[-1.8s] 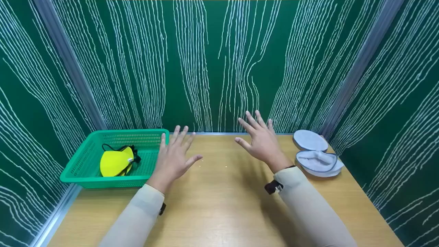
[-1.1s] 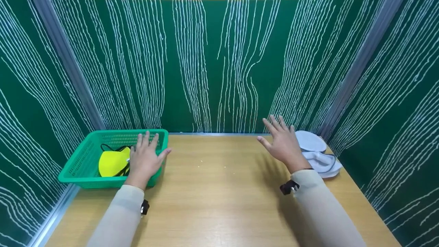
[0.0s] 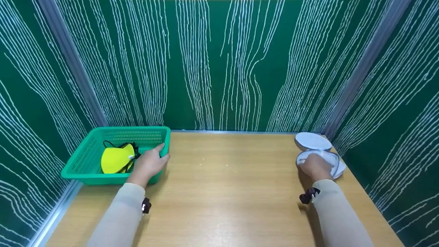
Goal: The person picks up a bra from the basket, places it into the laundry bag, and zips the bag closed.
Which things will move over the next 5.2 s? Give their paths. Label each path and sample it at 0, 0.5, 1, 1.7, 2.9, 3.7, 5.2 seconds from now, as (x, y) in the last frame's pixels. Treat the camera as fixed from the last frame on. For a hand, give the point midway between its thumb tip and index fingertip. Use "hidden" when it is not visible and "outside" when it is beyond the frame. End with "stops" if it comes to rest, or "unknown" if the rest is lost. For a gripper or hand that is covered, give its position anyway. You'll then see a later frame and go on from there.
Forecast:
white mesh laundry bag: hidden hidden (293, 159) (263, 156) (237, 160) (230, 162) (228, 166)
left hand: (175, 147) (175, 146) (175, 147) (176, 147) (175, 146) (176, 146) (147, 162)

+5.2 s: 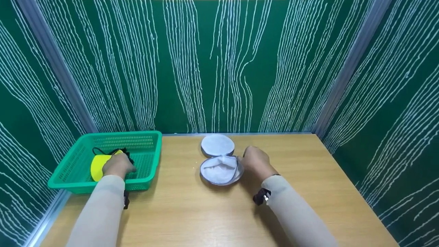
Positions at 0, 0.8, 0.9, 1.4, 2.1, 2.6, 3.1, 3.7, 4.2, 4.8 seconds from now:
yellow bra with black straps: (104, 164) (107, 162) (107, 162) (113, 158) (123, 140) (148, 124) (192, 133) (223, 158) (220, 163) (225, 164)
left hand: (139, 167) (126, 167) (126, 166) (123, 164) (131, 147) (153, 127) (197, 134) (227, 157) (235, 170) (232, 165)
right hand: (250, 159) (248, 163) (248, 164) (251, 163) (249, 160) (246, 159) (247, 160) (245, 160) (245, 158) (248, 148)

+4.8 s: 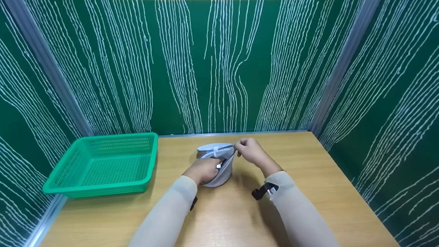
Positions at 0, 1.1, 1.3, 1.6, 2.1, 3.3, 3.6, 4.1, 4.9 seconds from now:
yellow bra with black straps: (222, 163) (210, 170) (207, 170) (206, 168) (206, 162) (212, 165) stops
left hand: (229, 165) (207, 175) (207, 176) (210, 175) (207, 161) (200, 155) stops
right hand: (245, 147) (224, 154) (217, 169) (217, 176) (222, 170) (235, 138) (231, 141) (229, 143) (235, 132)

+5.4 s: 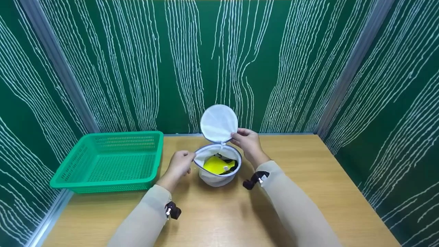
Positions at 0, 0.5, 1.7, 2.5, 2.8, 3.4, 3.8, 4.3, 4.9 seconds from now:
left hand: (202, 156) (201, 156) (203, 156) (214, 145) stops
right hand: (241, 131) (241, 136) (237, 151) (234, 147) (233, 144) (223, 142) (222, 146) (224, 150) (225, 146)

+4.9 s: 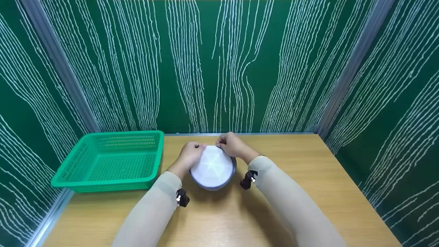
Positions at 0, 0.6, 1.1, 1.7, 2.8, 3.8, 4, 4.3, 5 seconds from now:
left hand: (214, 147) (208, 147) (213, 142) (220, 146) (205, 149) (213, 144) (209, 145) (204, 148) (209, 144)

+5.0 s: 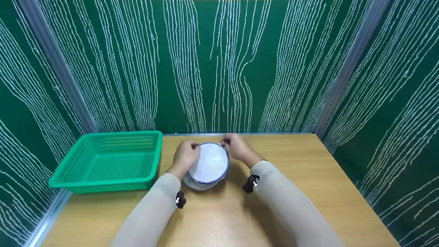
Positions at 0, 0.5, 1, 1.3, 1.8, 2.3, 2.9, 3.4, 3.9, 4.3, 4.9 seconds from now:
white mesh laundry bag: (207, 166) (210, 169) (207, 167) (206, 167) (208, 168) (210, 169) (211, 170) (212, 171) stops
left hand: (207, 144) (217, 143) (207, 142) (201, 145) (204, 147) (215, 142) (214, 145) (208, 147) (204, 149) (207, 149) (213, 146)

